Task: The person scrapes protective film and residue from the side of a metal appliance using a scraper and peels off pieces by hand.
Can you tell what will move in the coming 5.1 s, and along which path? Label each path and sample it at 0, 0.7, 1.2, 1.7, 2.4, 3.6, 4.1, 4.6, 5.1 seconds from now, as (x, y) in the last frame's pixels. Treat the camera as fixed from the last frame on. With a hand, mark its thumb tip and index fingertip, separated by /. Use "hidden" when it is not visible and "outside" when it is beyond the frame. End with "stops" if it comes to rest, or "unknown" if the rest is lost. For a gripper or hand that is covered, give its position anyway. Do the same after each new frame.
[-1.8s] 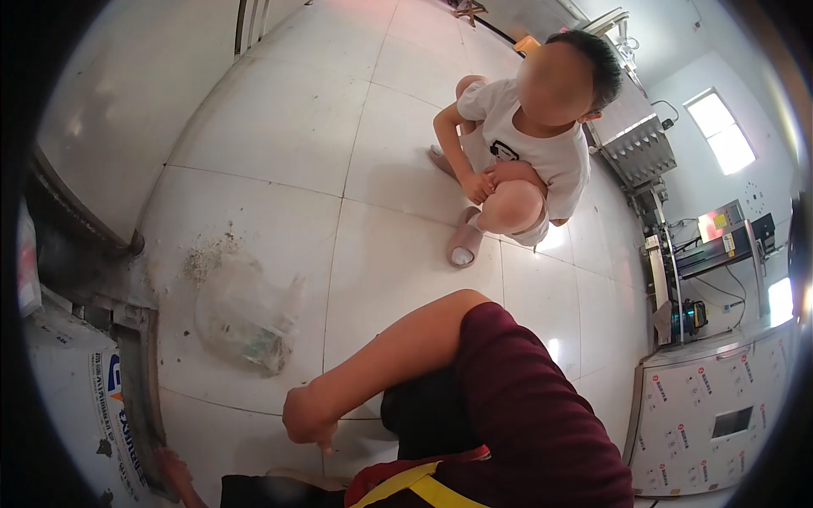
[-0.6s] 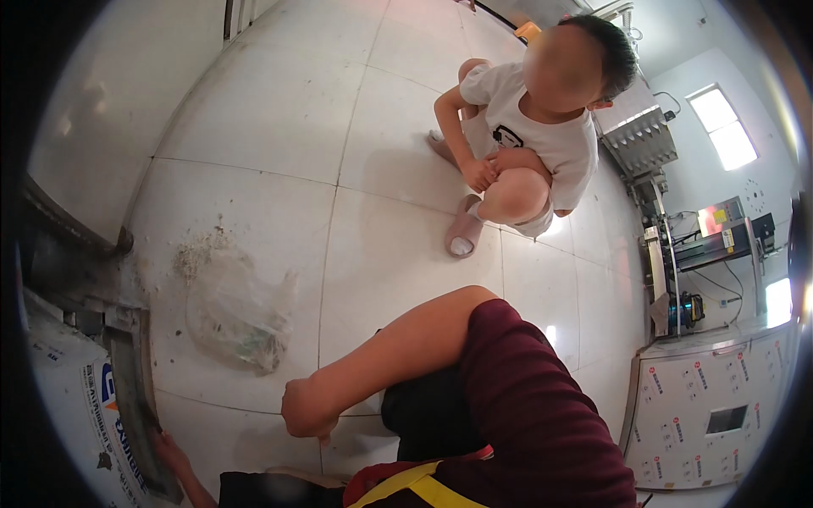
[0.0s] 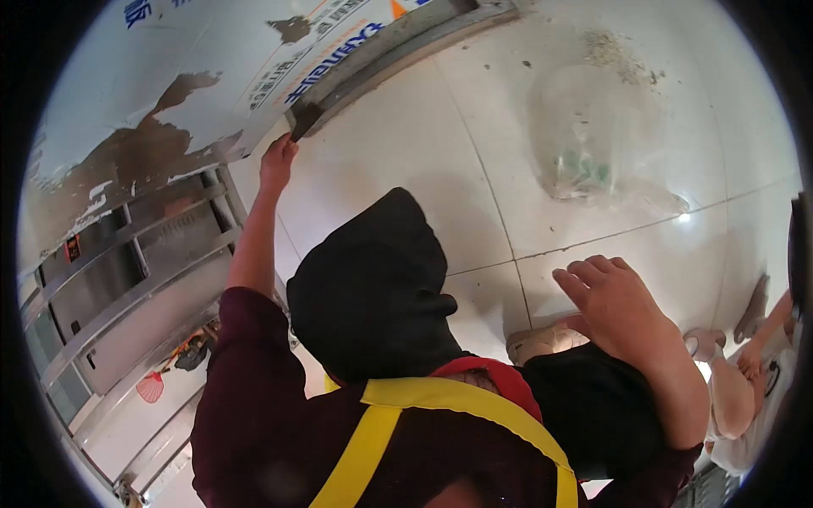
metal scraper with wooden handle: (300, 128) (334, 98) (502, 29) (375, 64) (300, 93) (297, 102) (294, 111) (300, 100) (321, 86)
left hand: (302, 148)/(297, 135) (324, 117)/(322, 103) (478, 38)/(480, 21) (372, 87)/(368, 73) (300, 102)/(298, 101) (301, 97)/(299, 104) (292, 120)/(284, 117) (299, 96)/(293, 96) (316, 96)/(310, 94)
right hand: (586, 327)/(584, 286) (578, 306)/(571, 264) (589, 326)/(589, 286) (605, 308)/(605, 263) (589, 305)/(584, 260) (585, 296)/(582, 251) stops

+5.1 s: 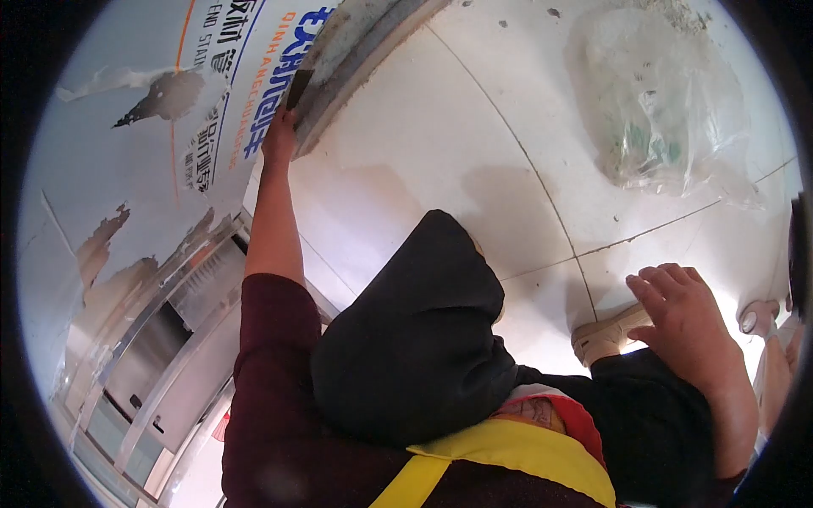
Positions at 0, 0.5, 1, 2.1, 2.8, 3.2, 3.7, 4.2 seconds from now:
metal scraper with wooden handle: (296, 95) (320, 53) (361, 4) outside outside outside outside outside
left hand: (293, 108)/(288, 107) (317, 69)/(307, 60) (360, 15)/(348, 6) outside outside outside outside outside
right hand: (640, 332)/(638, 279) (640, 332)/(643, 278) (647, 336)/(653, 284) (649, 347)/(654, 295) (649, 339)/(655, 288) (649, 340)/(655, 290) (652, 336)/(656, 286) (651, 341)/(659, 293)

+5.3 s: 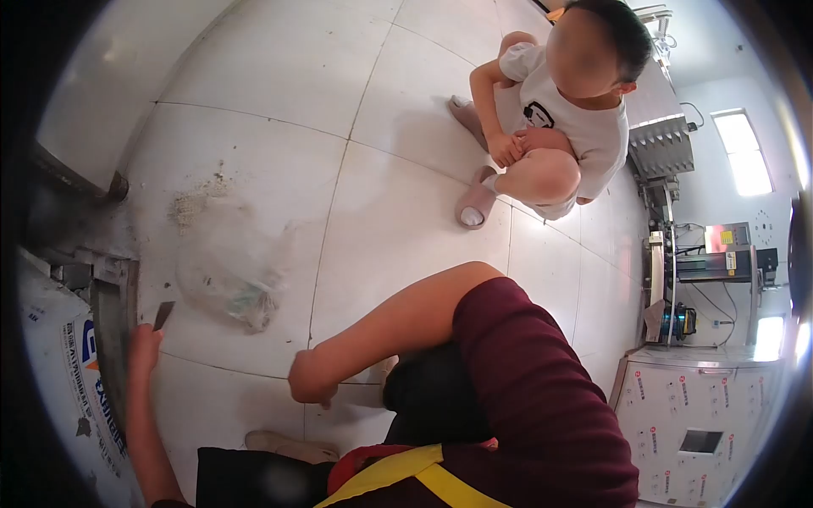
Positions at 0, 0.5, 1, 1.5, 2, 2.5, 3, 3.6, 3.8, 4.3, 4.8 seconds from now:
metal scraper with wooden handle: (161, 319) (156, 302) (153, 313) (153, 311) (152, 311) (152, 310) (153, 308) (161, 376) (151, 424) (142, 444) (124, 408)
left hand: (158, 331)/(151, 336) (155, 318)/(147, 321) (152, 345)/(144, 316) (149, 343)/(144, 315) (147, 340)/(145, 314) (146, 339)/(145, 316) (149, 338)/(149, 323) (169, 402)/(158, 385) (170, 445)/(157, 435) (142, 455)/(136, 451) (133, 419)/(130, 418)
right hand: (327, 403)/(319, 388) (336, 405)/(325, 395) (340, 400)/(327, 392) (340, 395)/(327, 389) (341, 395)/(328, 390) (341, 393)/(328, 390) (365, 215)/(306, 330) (300, 387)/(286, 360) (291, 388)/(285, 362) (304, 387)/(291, 364) (299, 382)/(285, 364)

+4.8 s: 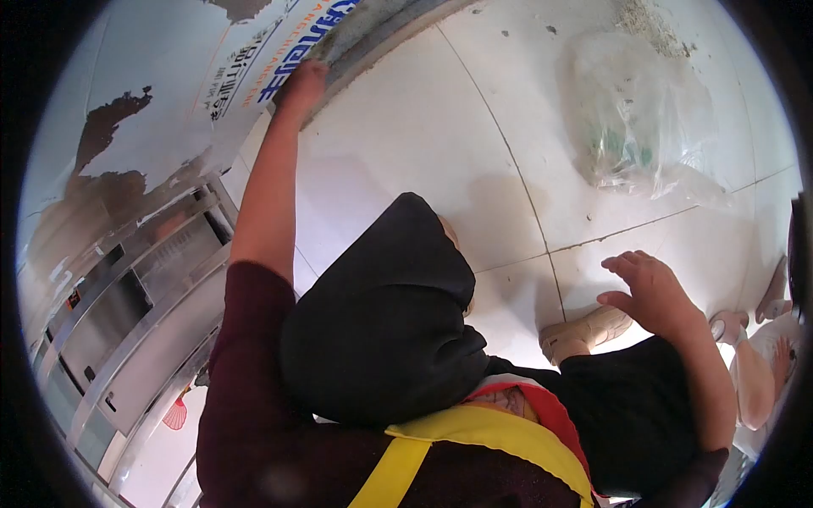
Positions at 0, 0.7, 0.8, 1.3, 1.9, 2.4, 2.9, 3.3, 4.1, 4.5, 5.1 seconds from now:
metal scraper with wooden handle: (318, 56) (333, 31) (341, 28) (290, 101) (297, 92) (373, 20) (372, 16) outside outside outside outside
left hand: (317, 73)/(312, 69) (320, 54)/(318, 39) (319, 54)/(316, 39) (272, 97)/(270, 88) (285, 104)/(286, 92) (341, 38)/(339, 28) (349, 31)/(348, 20) (385, 6)/outside outside outside outside
right hand: (608, 299)/(613, 266) (616, 296)/(620, 262) (618, 295)/(622, 261) (614, 284)/(618, 248) (614, 287)/(616, 254) (612, 292)/(615, 256) (615, 284)/(618, 250) (619, 289)/(622, 256) (622, 297)/(627, 263) (620, 302)/(624, 269) (623, 291)/(627, 259)

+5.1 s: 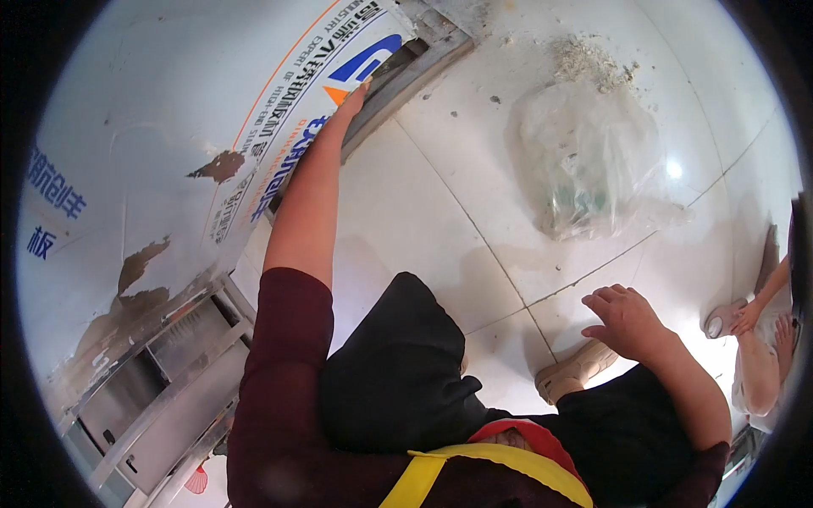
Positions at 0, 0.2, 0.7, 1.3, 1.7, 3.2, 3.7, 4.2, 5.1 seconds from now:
metal scraper with wooden handle: (382, 70) (391, 61) (388, 67) (319, 136) (377, 82) (374, 87) (388, 78) (400, 60) (353, 104)
left hand: (362, 81)/(360, 67) (370, 71)/(369, 57) (372, 79)/(369, 62) (304, 154)/(302, 139) (358, 100)/(360, 86) (361, 100)/(361, 89) (378, 83)/(377, 75) (392, 72)/(386, 55) (356, 76)/(354, 64)

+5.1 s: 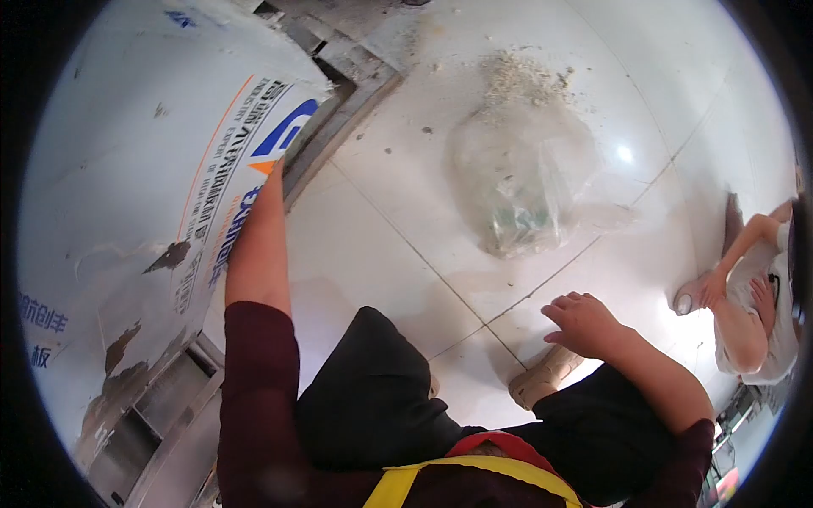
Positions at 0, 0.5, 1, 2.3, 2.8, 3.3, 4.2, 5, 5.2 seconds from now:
metal scraper with wooden handle: (292, 149) (283, 144) (275, 140) (287, 154) (314, 123) (314, 118) (331, 99) (358, 68) (324, 110)
left hand: (293, 120)/(289, 107) (299, 114)/(302, 104) (274, 127)/(281, 119) (294, 130)/(295, 117) (308, 117)/(305, 103) (301, 127)/(295, 111) (316, 112)/(312, 98) (348, 93)/(337, 81) (321, 116)/(309, 100)

